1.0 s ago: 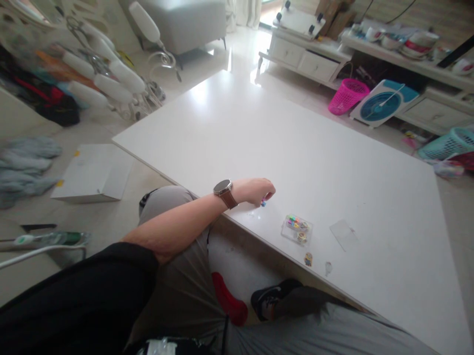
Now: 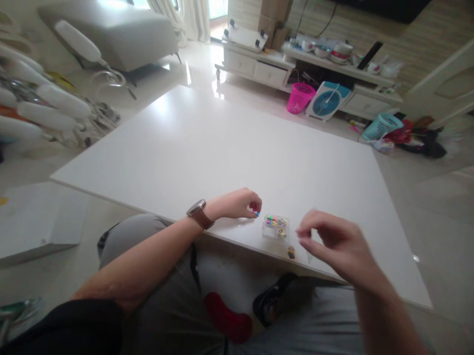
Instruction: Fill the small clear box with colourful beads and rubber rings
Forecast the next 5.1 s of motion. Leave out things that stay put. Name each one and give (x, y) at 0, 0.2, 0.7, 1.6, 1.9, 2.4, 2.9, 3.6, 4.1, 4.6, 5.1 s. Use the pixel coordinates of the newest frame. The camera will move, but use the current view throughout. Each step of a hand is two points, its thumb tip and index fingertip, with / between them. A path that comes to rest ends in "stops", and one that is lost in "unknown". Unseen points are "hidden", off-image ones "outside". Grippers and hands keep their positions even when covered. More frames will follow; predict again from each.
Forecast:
small blue bead: (256, 214) (268, 220) hidden hidden hidden (269, 225) stops
small magenta bead: hidden hidden hidden hidden (268, 209) (273, 213) (273, 221) (271, 229) stops
left hand: (255, 215)/(257, 216) (263, 221)/(267, 222) (268, 231)/(270, 228) (270, 213)/(268, 206) (271, 215)/(269, 207) (275, 217)/(272, 211) (274, 224)/(274, 215) (261, 231)/(274, 216) (264, 231)/(276, 217) (253, 211)/(267, 204) (239, 204)/(240, 206)

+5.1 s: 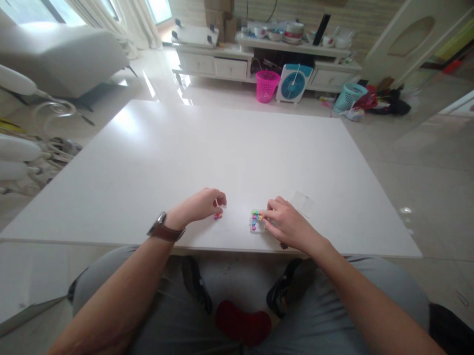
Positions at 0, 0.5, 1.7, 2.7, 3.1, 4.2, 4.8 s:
small red bead: (217, 216) (218, 216) (251, 218) (258, 220) hidden hidden hidden
small pink bead: hidden hidden hidden (227, 209) (231, 210) (259, 224) (258, 225)
left hand: (221, 209)/(223, 211) (226, 208)/(226, 212) (255, 225)/(252, 218) (225, 209)/(230, 211) (229, 212)/(234, 215) (246, 227)/(247, 214) (215, 220)/(222, 214)
right hand: (264, 220)/(265, 224) (264, 221)/(264, 225) (256, 223)/(252, 222) (260, 224)/(262, 228) (259, 221)/(261, 224) (261, 226)/(259, 230) (259, 227)/(260, 233)

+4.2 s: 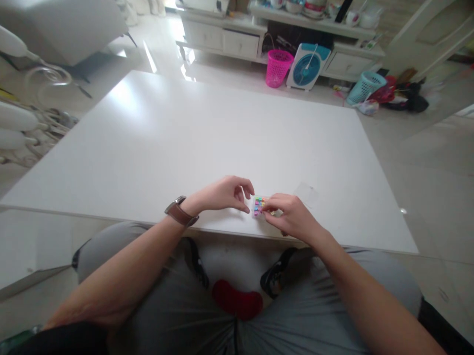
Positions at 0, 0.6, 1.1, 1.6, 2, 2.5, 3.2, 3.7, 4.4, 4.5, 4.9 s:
small orange bead: hidden (220, 198) (231, 201) (255, 208) (261, 205) (262, 202) (260, 206) (263, 207) (262, 211) hidden hidden
left hand: (249, 212)/(251, 199) (217, 204)/(224, 199) (229, 205)/(235, 204) (255, 215)/(260, 202) (259, 209)/(261, 207) (262, 208)/(266, 210) (261, 208)/(261, 208) (256, 203)/(256, 196) stops
right hand: (264, 212)/(261, 216) (261, 214)/(261, 220) (264, 207)/(263, 212) (259, 212)/(253, 210) (261, 207)/(258, 204) (262, 207)/(262, 203) (263, 209)/(259, 208) (267, 210)/(268, 214) (263, 210)/(263, 215) stops

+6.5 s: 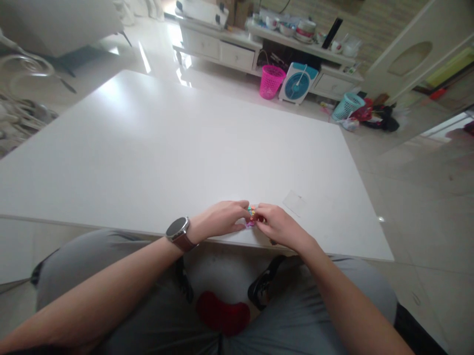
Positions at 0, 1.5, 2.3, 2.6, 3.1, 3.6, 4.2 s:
clear plastic lid: (294, 202) (294, 202) (293, 203) (293, 203) (282, 198) (258, 202) (250, 206)
small clear box: (253, 218) hidden (255, 219) (257, 219) (251, 209) (247, 206) (251, 208)
left hand: (245, 226)/(249, 225) (246, 225)/(243, 227) (248, 226)/(247, 228) (248, 224)/(248, 217) (247, 219)/(254, 197) (251, 216)/(258, 192) (247, 219)/(250, 203)
right hand: (258, 221)/(254, 225) (252, 221)/(251, 224) (270, 208)/(269, 209) (291, 213)/(291, 196) (280, 210)/(279, 182) (259, 215)/(264, 190) (253, 220)/(251, 200)

